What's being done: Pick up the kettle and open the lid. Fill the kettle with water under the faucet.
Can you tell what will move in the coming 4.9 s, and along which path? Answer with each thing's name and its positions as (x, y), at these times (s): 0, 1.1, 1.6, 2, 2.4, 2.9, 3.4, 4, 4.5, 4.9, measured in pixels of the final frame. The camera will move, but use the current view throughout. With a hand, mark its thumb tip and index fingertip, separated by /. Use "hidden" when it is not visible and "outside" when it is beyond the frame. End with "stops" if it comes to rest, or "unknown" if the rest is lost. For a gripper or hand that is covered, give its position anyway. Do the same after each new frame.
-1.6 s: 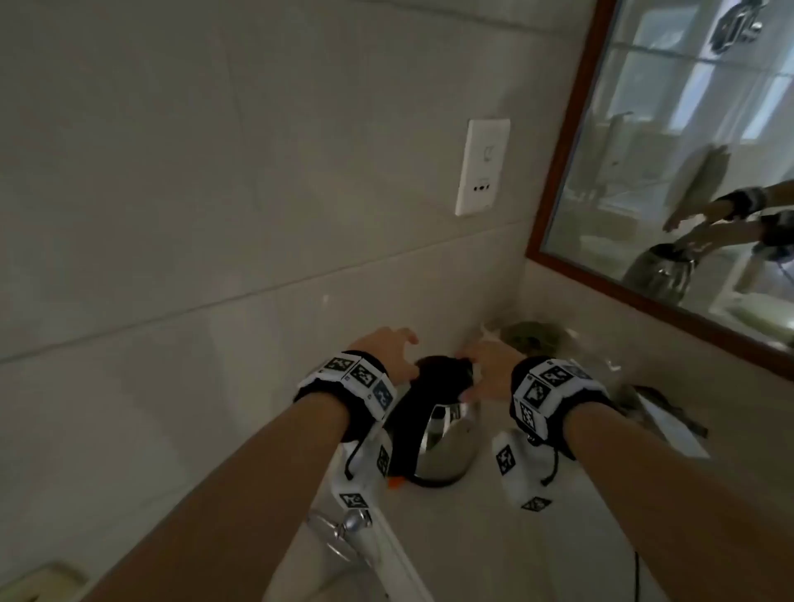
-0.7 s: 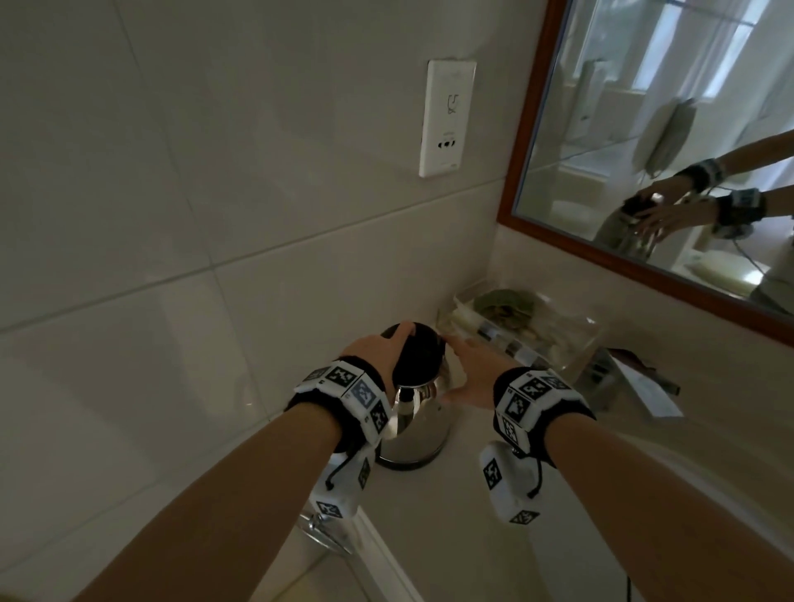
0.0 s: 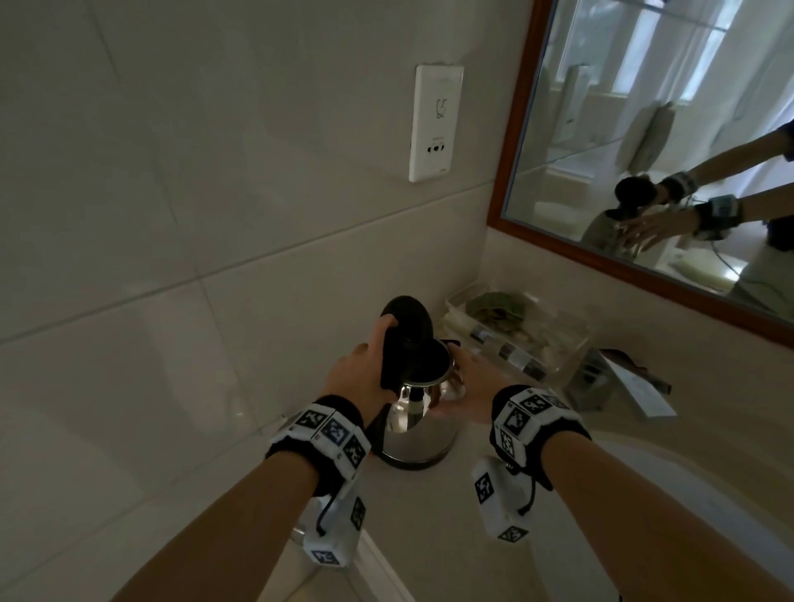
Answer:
steel electric kettle: (416, 407) (424, 411) (536, 480) (632, 524) (691, 555) (668, 489) (659, 483) (662, 485) (659, 488) (653, 490)
black kettle lid: (407, 323) (415, 327) (535, 378) (631, 412) (679, 438) (636, 403) (630, 406) (623, 406) (621, 409) (618, 411)
chrome faucet lever: (635, 367) (635, 367) (635, 367) (635, 367) (635, 367) (635, 367) (639, 374) (635, 373) (650, 373) (665, 378)
left hand: (396, 390)/(401, 321) (406, 387)/(404, 323) (514, 450)/(534, 371) (606, 484)/(636, 404) (658, 511)/(681, 425) (632, 473)/(640, 401) (629, 469)/(632, 402) (624, 471)/(628, 396) (619, 473)/(626, 400) (615, 474)/(621, 402)
right hand: (426, 411)/(437, 344) (446, 418)/(470, 331) (547, 497)/(605, 383) (643, 540)/(712, 425) (736, 550)/(768, 457) (688, 429)/(678, 363) (662, 408)/(647, 364) (665, 388)/(632, 370) (677, 394)/(654, 358) (668, 480)/(660, 406)

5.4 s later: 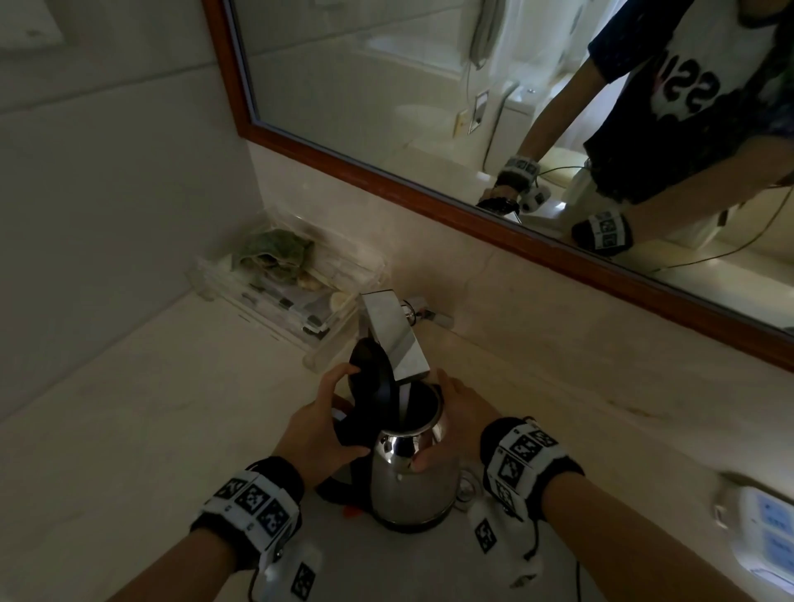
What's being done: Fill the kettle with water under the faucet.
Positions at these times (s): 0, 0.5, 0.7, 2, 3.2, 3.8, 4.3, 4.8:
black kettle lid: (372, 375) (375, 385) (377, 386) (375, 386) (375, 387) (373, 390) (377, 394) (368, 390)
left hand: (372, 447)/(364, 368) (377, 453)/(368, 373) (379, 455)/(366, 374) (379, 453)/(362, 372) (379, 458)/(362, 376) (380, 464)/(366, 384) (385, 464)/(372, 388) (377, 459)/(352, 377)
right hand: (408, 465)/(434, 364) (416, 455)/(445, 374) (421, 456)/(435, 385) (422, 465)/(429, 389) (422, 466)/(430, 390) (426, 464)/(430, 392) (433, 459)/(439, 392) (421, 471)/(429, 391)

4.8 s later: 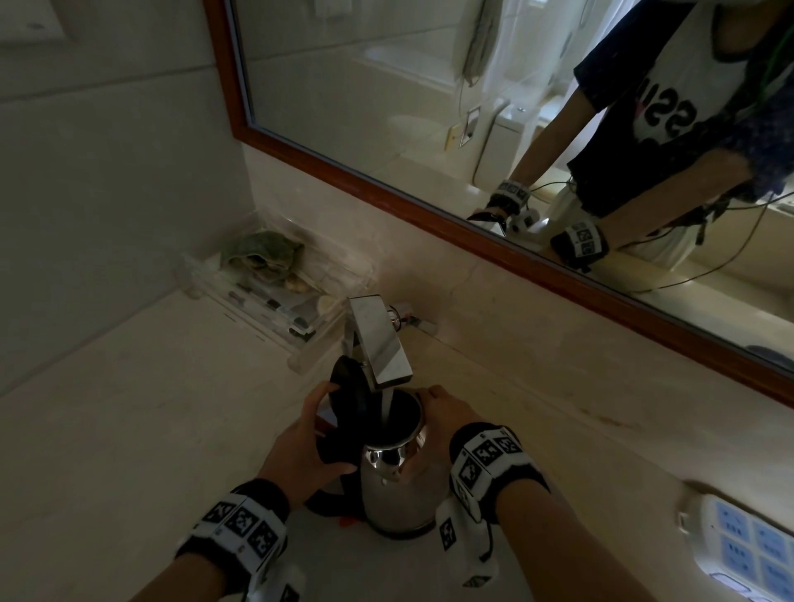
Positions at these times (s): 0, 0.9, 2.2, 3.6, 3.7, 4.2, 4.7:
left hand: (358, 460)/(337, 379) (360, 460)/(350, 384) (363, 463)/(351, 387) (367, 464)/(348, 385) (368, 465)/(350, 388) (368, 465)/(346, 382) (368, 467)/(351, 389)
right hand: (401, 474)/(411, 396) (403, 470)/(414, 399) (409, 472)/(417, 399) (410, 467)/(419, 400) (413, 466)/(420, 398) stops

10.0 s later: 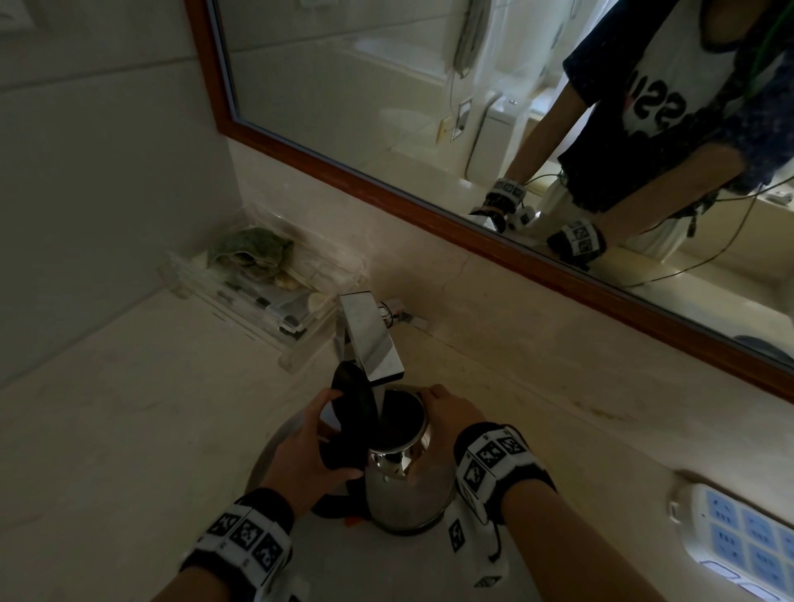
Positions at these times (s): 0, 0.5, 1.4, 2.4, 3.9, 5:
steel electric kettle: (402, 463) (402, 463) (402, 462) (395, 465) (388, 464) (386, 467)
left hand: (362, 470)/(345, 392) (363, 470)/(345, 393) (364, 469)/(347, 396) (355, 465)/(341, 385) (354, 464)/(347, 384) (352, 461)/(339, 373)
right hand: (408, 472)/(409, 393) (408, 471)/(410, 394) (410, 471)/(412, 394) (404, 470)/(412, 392) (394, 470)/(403, 389) (392, 467)/(410, 390)

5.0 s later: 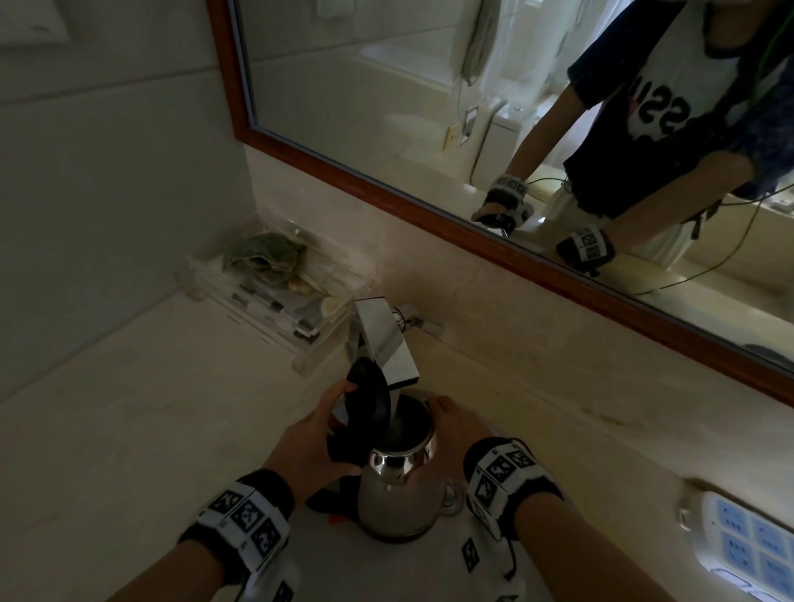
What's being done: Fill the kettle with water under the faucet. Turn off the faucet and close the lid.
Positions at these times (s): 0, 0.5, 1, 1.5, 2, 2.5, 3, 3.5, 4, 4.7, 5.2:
steel electric kettle: (399, 470) (400, 471) (400, 471) (402, 471) (399, 471) (398, 471) (402, 472) (403, 478) (410, 482) (414, 488) (420, 493)
black kettle lid: (367, 393) (368, 396) (369, 397) (369, 397) (370, 397) (369, 397) (371, 399) (374, 410) (406, 430) (414, 457) (429, 467)
left hand: (367, 464)/(355, 377) (367, 467)/(357, 382) (369, 466)/(359, 385) (370, 464)/(366, 391) (370, 464)/(363, 391) (370, 465)/(362, 390) (371, 468)/(367, 398) (372, 482)/(367, 405) (384, 493)/(402, 429) (376, 495)/(420, 428) (397, 497)/(437, 442)
right hand: (405, 470)/(421, 394) (405, 474)/(422, 396) (405, 478)/(419, 396) (408, 470)/(426, 389) (427, 413)/(464, 335) (429, 386)/(446, 321) (435, 392)/(436, 332) (414, 483)/(435, 416) (419, 485)/(435, 424) (430, 512)/(434, 443) (415, 513)/(451, 423)

